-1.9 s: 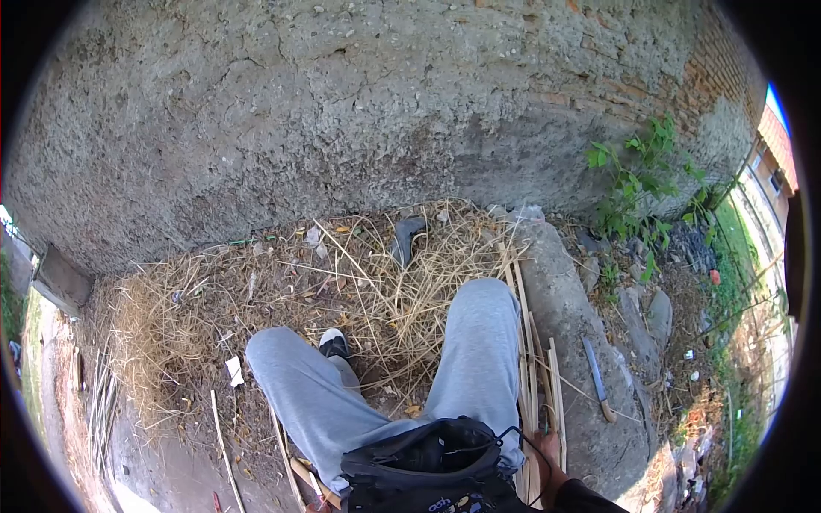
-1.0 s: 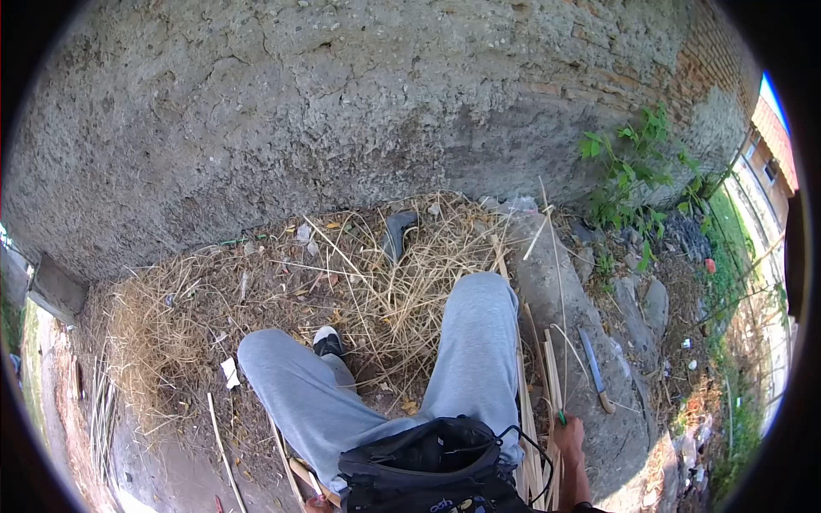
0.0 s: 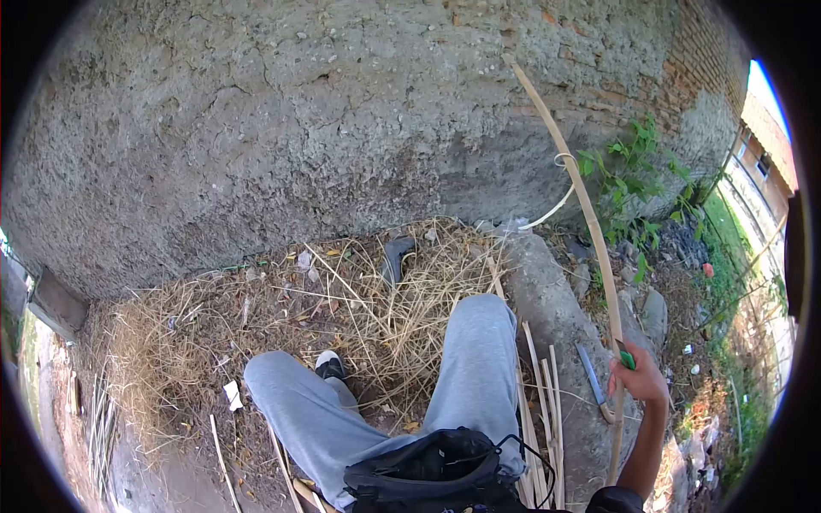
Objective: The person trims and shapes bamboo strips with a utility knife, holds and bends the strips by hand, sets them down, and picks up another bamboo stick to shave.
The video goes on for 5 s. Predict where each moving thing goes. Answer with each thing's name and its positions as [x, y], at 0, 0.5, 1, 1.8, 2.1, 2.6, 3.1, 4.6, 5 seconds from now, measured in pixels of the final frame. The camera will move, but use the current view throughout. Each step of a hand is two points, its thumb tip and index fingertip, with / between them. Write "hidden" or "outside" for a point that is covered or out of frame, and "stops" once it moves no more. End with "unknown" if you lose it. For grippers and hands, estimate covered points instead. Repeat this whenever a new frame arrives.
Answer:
green utility knife: [626, 358] [604, 396] [597, 396] [595, 383] [574, 398] [587, 371] [626, 353] [434, 247] [416, 256]
long bamboo strip: [611, 295] [567, 325] [574, 328] [502, 273] [449, 321] [476, 268] [506, 222] [405, 236] [379, 252]
curled bamboo shaving: [557, 206] [512, 262] [545, 258] [471, 266] [389, 274] hidden hidden hidden hidden
left hand: [324, 489]/[323, 488] [323, 487]/[321, 486] [322, 486]/[320, 485] [254, 393]/[236, 373] [388, 287]/[381, 260] [336, 297]/[338, 305] [300, 298]/[271, 271] [336, 267]/[331, 255] [293, 277]/[294, 268]
right hand: [611, 368]/[611, 334] [586, 404]/[580, 391] [584, 392]/[573, 397] [578, 373]/[567, 395] [552, 395]/[543, 406] [563, 359]/[557, 378] [612, 329]/[612, 331] [410, 235]/[405, 249] [391, 250]/[384, 261]

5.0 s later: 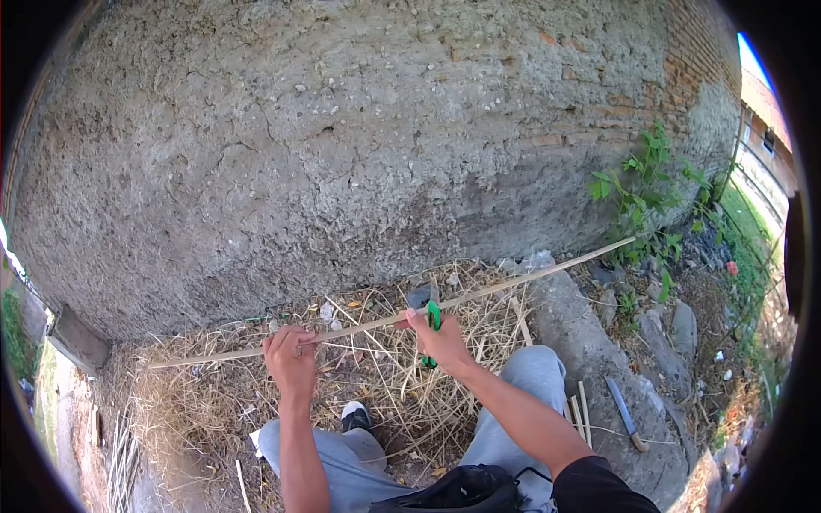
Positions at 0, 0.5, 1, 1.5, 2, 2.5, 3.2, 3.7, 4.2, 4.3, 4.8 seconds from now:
green utility knife: [434, 319] [425, 321] [422, 323] [493, 305] [502, 292] [499, 291] [465, 303] [460, 307] stops
long bamboo strip: [395, 318] [397, 316] [403, 314] [409, 287] [401, 304] [397, 306] [375, 339] [369, 337] [363, 333] [363, 332] [371, 331]
left hand: [310, 344]/[310, 337] [317, 353]/[312, 340] [314, 354]/[310, 339] [283, 362]/[278, 345] [273, 371]/[270, 355] [274, 371]/[268, 358] [357, 362]/[344, 362] [354, 352]/[334, 359] [351, 347]/[333, 355] [349, 346]/[332, 355] [355, 345]/[339, 347]
right hand: [407, 316]/[402, 326] [401, 317]/[391, 310] [397, 320]/[389, 311] [481, 276]/[478, 271] [495, 262]/[494, 264] [490, 266]/[490, 268] [451, 280]/[454, 283] [454, 277]/[453, 284] [450, 278]/[455, 289] stops

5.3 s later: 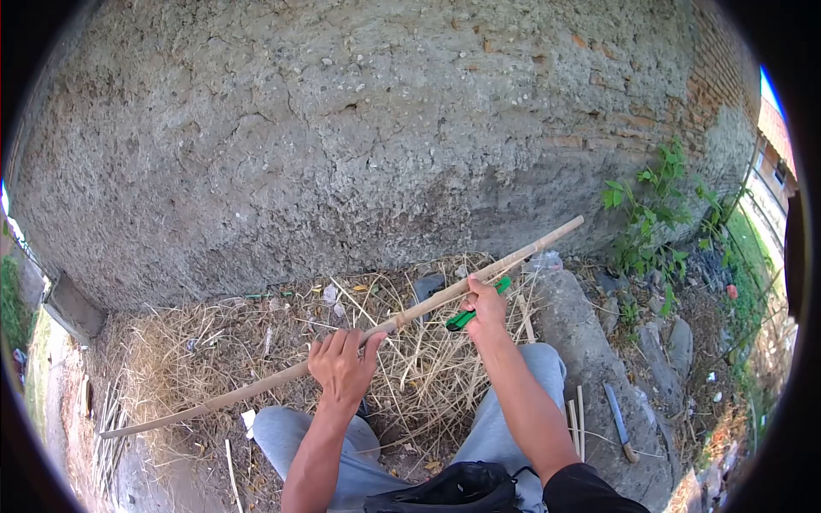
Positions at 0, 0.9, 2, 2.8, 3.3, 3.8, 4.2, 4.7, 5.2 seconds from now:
green utility knife: [481, 301] [482, 306] [495, 297] [479, 299] [494, 290] [471, 292] [499, 282] [492, 289] [498, 297]
long bamboo strip: [393, 322] [388, 316] [383, 317] [372, 322] [373, 315] [378, 318] [386, 325] [385, 335] [383, 325]
left hand: [378, 335]/[361, 339] [383, 324]/[367, 326] [376, 329]/[360, 325] [348, 324]/[337, 336] [355, 325]/[341, 341] [361, 330]/[344, 350] [366, 335]/[348, 353] [368, 340]/[356, 361] [377, 342]/[367, 335]
right hand: [471, 274]/[474, 280] [485, 269]/[479, 278] [479, 273]/[478, 278] [477, 299]/[473, 286] [474, 282]/[483, 285] [460, 280]/[468, 295] [481, 261]/[482, 274] [479, 269]/[480, 276] [497, 260]/[493, 263]

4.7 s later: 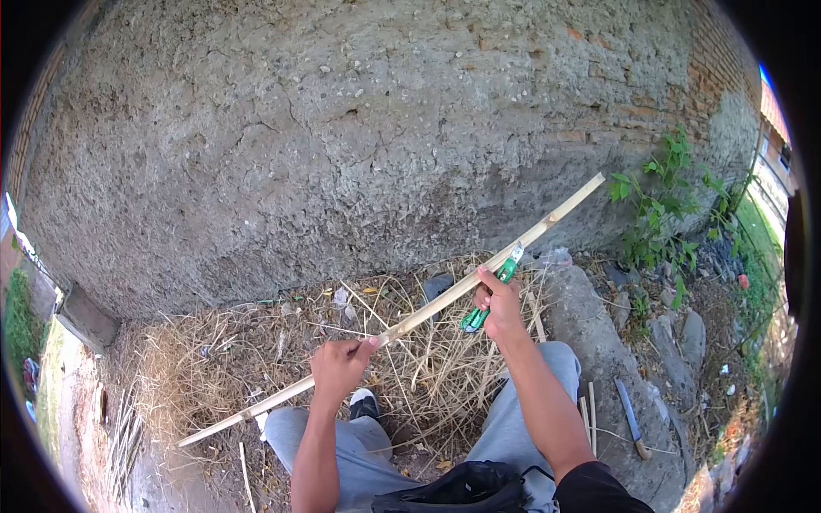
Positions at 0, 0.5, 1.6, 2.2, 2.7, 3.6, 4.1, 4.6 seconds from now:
green utility knife: [495, 287] [501, 295] [606, 302] [572, 301] [642, 342] [580, 479] [595, 482] [625, 439]
long bamboo strip: [390, 335] [388, 326] [353, 339] [299, 318] hidden hidden hidden hidden
wide bamboo stick: hidden hidden hidden hidden hidden [586, 458] [587, 463] [583, 365]
left hand: [374, 340]/[363, 362] [381, 342]/[371, 335] [311, 349]/[315, 343] [247, 355]/[239, 315] [307, 410]/[288, 394] [294, 410]/[291, 407] [295, 410]/[294, 408] [430, 378]/[423, 350]
right hand: [481, 267]/[482, 275] [499, 258]/[496, 261] [615, 272]/[622, 262] [567, 277]/[563, 278] [633, 318]/[629, 318] [579, 488]/[589, 480] [591, 482]/[591, 476] [621, 437]/[623, 418]

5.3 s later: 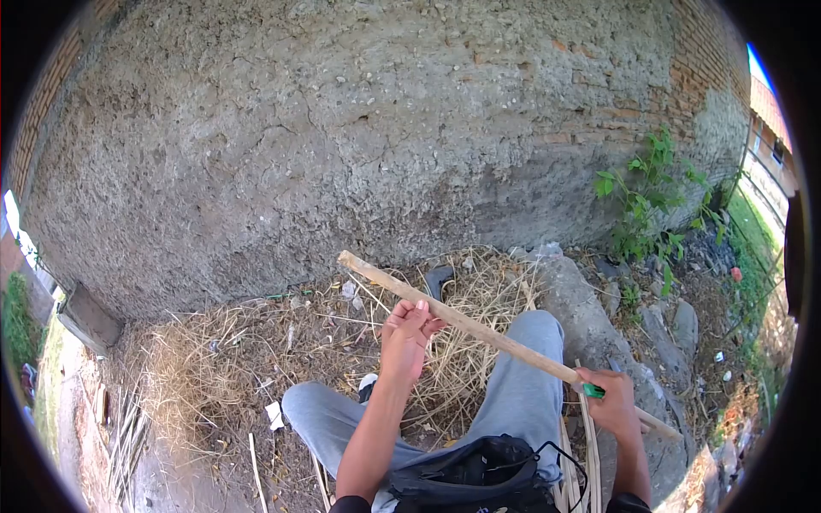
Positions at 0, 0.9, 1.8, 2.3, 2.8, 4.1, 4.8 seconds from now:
green utility knife: [591, 390] [679, 366] [590, 467] [587, 469] [609, 427] [470, 229] [485, 262]
wide bamboo stick: [507, 344] [155, 327] [181, 475] [181, 475] [181, 475] [181, 475] hidden
shorter thin bamboo strip: [591, 442] [591, 442] [589, 439] [586, 451] [583, 387] [428, 244] [420, 255]
left hand: [422, 305]/[425, 305] [119, 482]/[106, 474] [311, 498]/[318, 494] [323, 506]/[328, 503] [309, 496]/[313, 492] [340, 258]/[347, 258] [343, 269]/[342, 263]
right hand: [588, 390]/[580, 373] [678, 354]/[679, 350] [594, 472]/[600, 467] [588, 469]/[592, 468] [601, 423]/[609, 432] [461, 220]/[470, 211] [476, 238]/[472, 242]

